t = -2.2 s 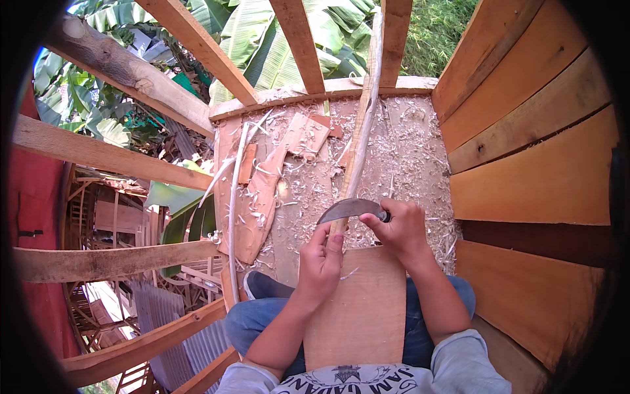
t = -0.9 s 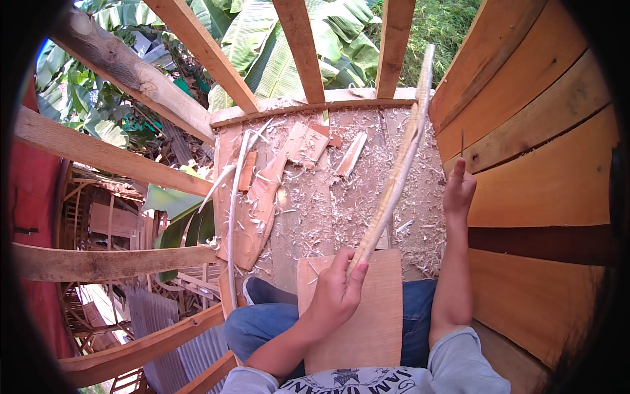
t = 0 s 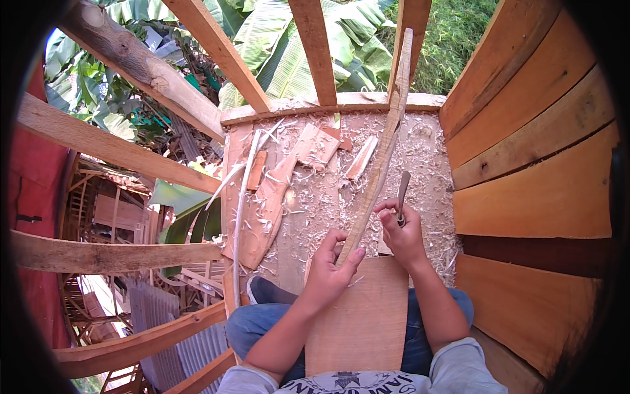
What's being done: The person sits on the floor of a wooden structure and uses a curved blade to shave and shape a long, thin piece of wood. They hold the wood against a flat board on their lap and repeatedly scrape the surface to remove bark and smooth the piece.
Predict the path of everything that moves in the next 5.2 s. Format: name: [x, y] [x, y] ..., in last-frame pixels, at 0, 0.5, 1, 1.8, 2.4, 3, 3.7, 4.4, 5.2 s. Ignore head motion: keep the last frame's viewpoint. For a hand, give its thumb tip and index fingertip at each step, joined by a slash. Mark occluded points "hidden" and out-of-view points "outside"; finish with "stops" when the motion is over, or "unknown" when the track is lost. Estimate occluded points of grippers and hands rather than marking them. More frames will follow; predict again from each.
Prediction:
long thin wooden stick: [386, 148] [401, 171] [404, 168] [373, 153] [398, 162] [364, 152] [393, 158] [383, 158] [377, 151]
curved knife: [402, 202] [416, 204] [415, 212] [379, 241] [462, 170] [372, 234] [400, 209] [390, 209] [376, 223]
left hand: [361, 247]/[354, 241] [364, 249]/[368, 248] [378, 273]/[368, 267] [369, 265]/[368, 252] [383, 274]/[370, 274] [364, 262]/[359, 258] [380, 269]/[367, 269] [372, 269]/[358, 269] [363, 271]/[357, 267]
right hand: [379, 212]/[377, 213] [381, 218]/[374, 213] [377, 220]/[380, 220] [364, 254]/[401, 243] [444, 177]/[449, 202] [357, 250]/[392, 238] [385, 222]/[416, 218] [377, 217]/[405, 216] [367, 236]/[390, 225]

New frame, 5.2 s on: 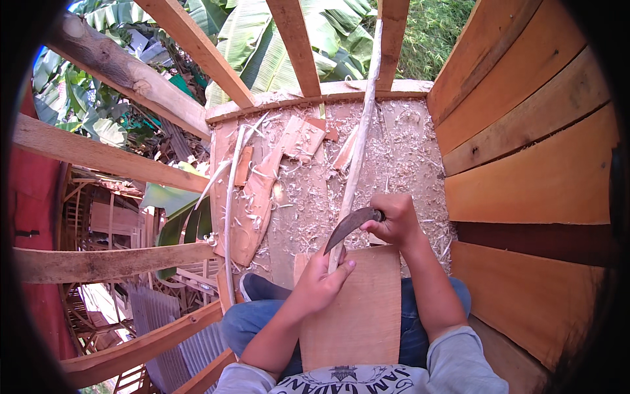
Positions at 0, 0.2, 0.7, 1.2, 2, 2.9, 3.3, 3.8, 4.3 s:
long thin wooden stick: [361, 141] [381, 154] [413, 168] [348, 137] [366, 140] [383, 151] [383, 149] [383, 141] [437, 173]
curved knife: [364, 215] [379, 206] [432, 154] [380, 196] [370, 203] [381, 207] [382, 203] [386, 199] [460, 155]
left hand: [353, 264]/[346, 260] [365, 270]/[360, 263] [384, 285]/[376, 283] [350, 261]/[336, 260] [355, 266]/[352, 253] [368, 273]/[365, 255] [370, 271]/[365, 259] [369, 265]/[357, 262] [384, 285]/[380, 273]
right hand: [355, 228]/[379, 216] [364, 219]/[384, 215] [434, 164]/[426, 192] [374, 206]/[386, 210] [361, 216]/[383, 216] [370, 219]/[389, 218] [371, 215]/[387, 215] [379, 209]/[392, 212] [454, 160]/[437, 191]

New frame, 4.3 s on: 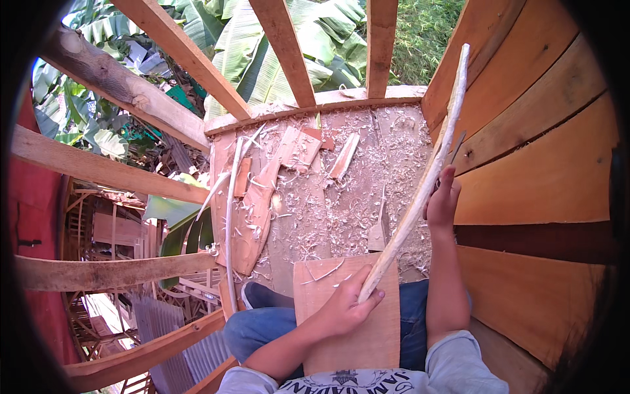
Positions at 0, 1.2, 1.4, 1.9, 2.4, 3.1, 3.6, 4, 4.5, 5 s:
long thin wooden stick: [431, 177] [382, 165] [390, 158] [377, 151] [389, 159] [374, 154] [361, 151] [367, 164] [307, 153] [300, 177]
curved knife: [455, 158] [383, 231] [384, 230] [370, 211] [380, 208] [370, 213] [448, 161] [374, 203] [390, 175] [379, 217]
flat wooden board: [348, 314] [348, 314] [348, 314] [348, 314] [348, 314] [348, 314] [348, 314] [348, 314] [348, 314] [350, 337]
left hand: [382, 290]/[378, 278] [348, 254]/[353, 270] [347, 257]/[346, 259] [323, 253]/[309, 249] [325, 256]/[307, 255] [319, 252]/[302, 252] [317, 260]/[300, 261] [328, 261]/[312, 258] [292, 236]/[287, 239] [292, 251]/[294, 251]
right hand: [448, 163]/[432, 195] [355, 237]/[361, 221] [366, 237]/[364, 226] [366, 225]/[376, 219] [376, 216]/[400, 214] [369, 223]/[380, 221] [440, 171]/[439, 193] [370, 212]/[390, 216] [382, 187]/[395, 207] [377, 246]/[391, 243]

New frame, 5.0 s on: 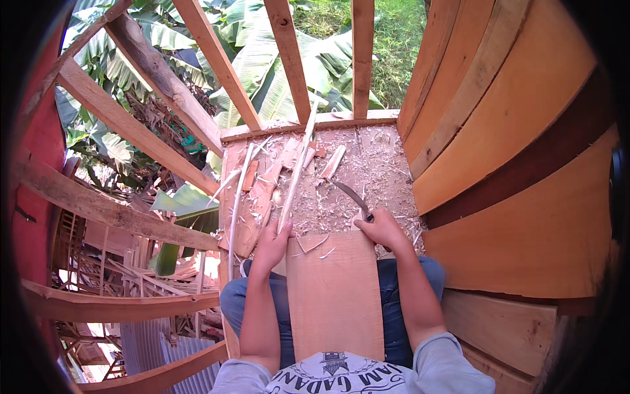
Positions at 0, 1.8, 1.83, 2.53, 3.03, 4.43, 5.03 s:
long thin wooden stick: [299, 165] [332, 195] [333, 206] [332, 217] [323, 225] [332, 223] [340, 225]
curved knife: [358, 201] [397, 166] [400, 162] [391, 171] [389, 213] [355, 233] [355, 240]
flat wooden board: [335, 295] [350, 269] [348, 265] [344, 261] [336, 256] stops
left hand: [290, 222]/[290, 226] [310, 280]/[298, 280] [310, 285]/[299, 285] [305, 296]/[296, 299] [296, 297]/[288, 302] stops
right hand: [357, 223]/[369, 224] [385, 181]/[391, 189] [386, 180]/[391, 188] [378, 183]/[381, 192] [375, 227]/[386, 235] [355, 242]/[376, 245] [354, 246]/[373, 248]

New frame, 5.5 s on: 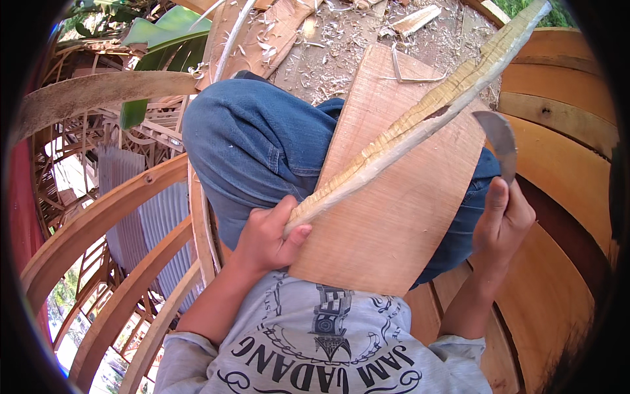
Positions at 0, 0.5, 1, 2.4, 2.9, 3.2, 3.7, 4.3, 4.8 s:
long thin wooden stick: [421, 120] [422, 121] [414, 113] [463, 152] [450, 193] [452, 194] [453, 183] [479, 157] [459, 175]
curved knife: [506, 158] [526, 144] [454, 146] [472, 176] [480, 193] [485, 191] [480, 184] [484, 177] [480, 181]
left hand: [311, 226]/[293, 218] [311, 226]/[293, 221] [314, 221]/[295, 217] [323, 254]/[304, 224] unknown
right hand: [487, 178]/[487, 193] [494, 165]/[492, 190] [453, 161]/[464, 184] [404, 185]/[390, 171] [433, 199]/[422, 190] [441, 197]/[429, 190] [438, 191]/[427, 186] [439, 189]/[428, 180] [442, 188]/[429, 180]

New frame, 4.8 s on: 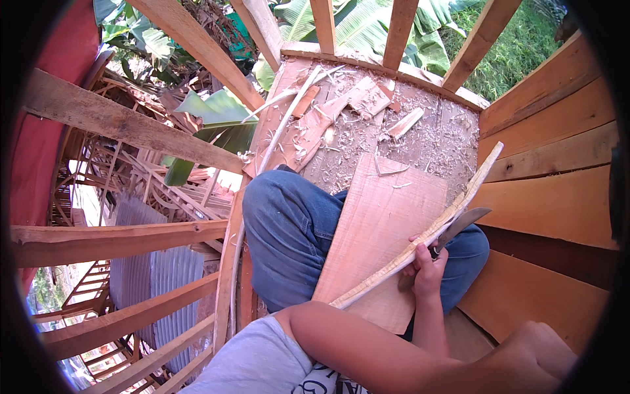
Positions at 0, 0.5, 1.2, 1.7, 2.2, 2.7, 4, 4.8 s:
long thin wooden stick: [433, 232] [433, 233] [432, 237] [432, 237] [431, 234] [437, 196] [386, 174] [383, 175]
curved knife: [449, 233] [451, 232] [453, 234] [455, 233] [452, 229] [441, 215] [374, 213] [457, 177]
right hand: [420, 243]/[412, 240] [422, 241]/[413, 239] [421, 241]/[413, 237] [425, 241]/[417, 237] [422, 239]/[414, 236] [404, 227]/[396, 226] [375, 224]/[394, 233] [437, 194]/[445, 214]

